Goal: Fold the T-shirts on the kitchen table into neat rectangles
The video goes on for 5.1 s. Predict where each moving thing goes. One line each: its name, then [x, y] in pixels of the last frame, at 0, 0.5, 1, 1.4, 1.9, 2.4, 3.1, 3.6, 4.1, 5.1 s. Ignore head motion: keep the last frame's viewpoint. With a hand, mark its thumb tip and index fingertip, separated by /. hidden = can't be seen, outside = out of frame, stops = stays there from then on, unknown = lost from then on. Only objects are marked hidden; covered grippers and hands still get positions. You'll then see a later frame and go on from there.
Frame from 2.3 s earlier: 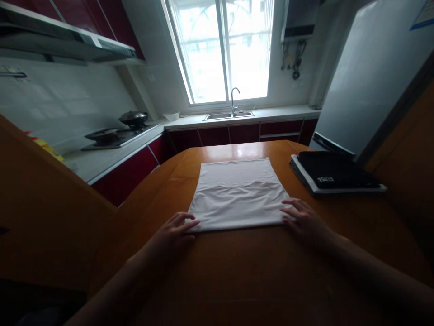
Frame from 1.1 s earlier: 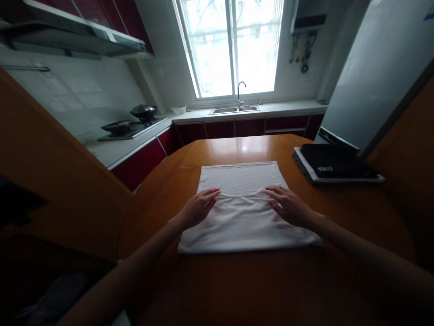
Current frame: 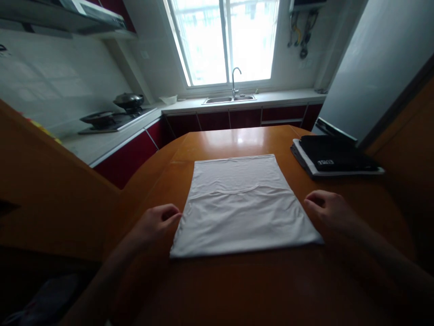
white T-shirt: [241, 202] [243, 203] [243, 205] [241, 207] [243, 209] [242, 211] stops
left hand: [184, 215]/[180, 219] [179, 253]/[175, 257] [173, 255]/[169, 257] [173, 255]/[170, 258] [169, 263]/[166, 266] [189, 241]/[194, 220] [193, 270]/[204, 240] [175, 271]/[189, 254] [227, 264]/[233, 228] [163, 271]/[181, 265]
right hand: [305, 201]/[304, 204] [314, 234]/[318, 240] [322, 235]/[322, 239] [319, 237]/[319, 244] [321, 245]/[323, 253] [296, 237]/[286, 214] [297, 268]/[281, 238] [312, 259]/[297, 241] [265, 270]/[254, 229] unknown

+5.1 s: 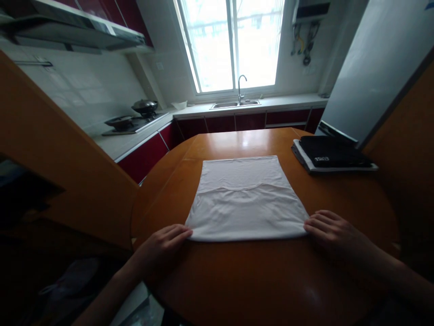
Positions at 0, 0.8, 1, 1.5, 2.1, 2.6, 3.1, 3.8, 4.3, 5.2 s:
white T-shirt: [244, 197] [244, 202] [246, 193] [245, 195] [243, 194] [243, 193] [242, 190] [239, 166] [241, 172] [240, 196]
left hand: [181, 239]/[195, 236] [178, 192]/[182, 193] [189, 174]/[192, 176] [202, 178]/[201, 180] [204, 179]/[201, 179] [204, 179]/[201, 179] [203, 178]/[201, 177] [187, 159]/[183, 159] [174, 156]/[170, 156] [200, 180]/[198, 180]

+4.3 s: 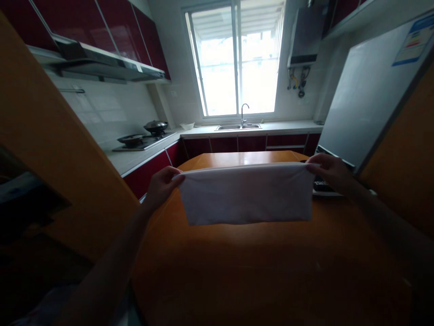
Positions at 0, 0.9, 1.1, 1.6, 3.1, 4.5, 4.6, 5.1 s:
white T-shirt: [247, 194] [244, 217] stops
left hand: [185, 176]/[181, 176] [205, 199]/[203, 199] [204, 198]/[203, 196] [228, 217]/[228, 205] [241, 207]/[239, 196] [246, 214]/[246, 203] stops
right hand: [305, 166]/[308, 166] [277, 192]/[280, 189] [277, 190]/[278, 187] [258, 223]/[258, 208] [267, 199]/[272, 189] [250, 213]/[251, 199] [250, 214]/[251, 201] [282, 191]/[284, 192]

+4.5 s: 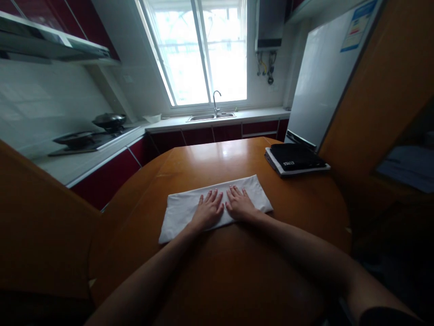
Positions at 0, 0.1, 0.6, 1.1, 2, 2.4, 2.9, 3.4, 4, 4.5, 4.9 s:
white T-shirt: [217, 206] [217, 206] [217, 206] [219, 205] [217, 205] [217, 204] [218, 204] [231, 206] [218, 216] [209, 210] [208, 214]
right hand: [226, 202]/[227, 190] [226, 203]/[227, 191] [255, 177]/[257, 177] [255, 189]/[260, 189] [253, 187]/[251, 183] [253, 183]/[248, 173] [252, 183]/[248, 172] [263, 176]/[258, 166] [211, 193]/[206, 184] [226, 222]/[220, 204] [227, 234]/[214, 218]

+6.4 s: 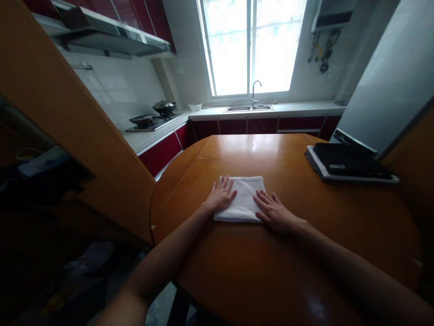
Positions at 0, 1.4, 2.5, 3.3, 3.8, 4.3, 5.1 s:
white T-shirt: [242, 198] [242, 198] [242, 198] [242, 198] [243, 198] [243, 198] [252, 181]
left hand: [236, 191]/[234, 180] [237, 191]/[233, 180] [243, 200]/[241, 187] [224, 185]/[217, 187] [225, 189]/[221, 184] [224, 185]/[223, 176] [243, 166]/[249, 156]
right hand: [256, 212]/[253, 195] [264, 213]/[257, 202] [257, 216]/[253, 199] [271, 197]/[267, 193] stops

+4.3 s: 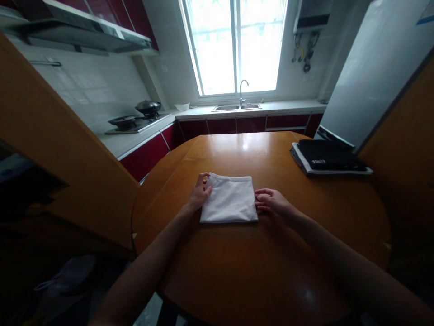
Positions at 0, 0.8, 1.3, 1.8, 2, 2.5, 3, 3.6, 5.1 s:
white T-shirt: [230, 198] [233, 182] [303, 160] [356, 142] [350, 140] [330, 148] [328, 150] [327, 147] [330, 152]
left hand: [212, 186]/[210, 177] [226, 166]/[232, 156] [282, 151]/[290, 140] [336, 138]/[340, 127] [333, 136]/[333, 124] [310, 138]/[306, 134] [310, 141]/[309, 132] [313, 160]/[321, 152] [316, 143]/[314, 139]

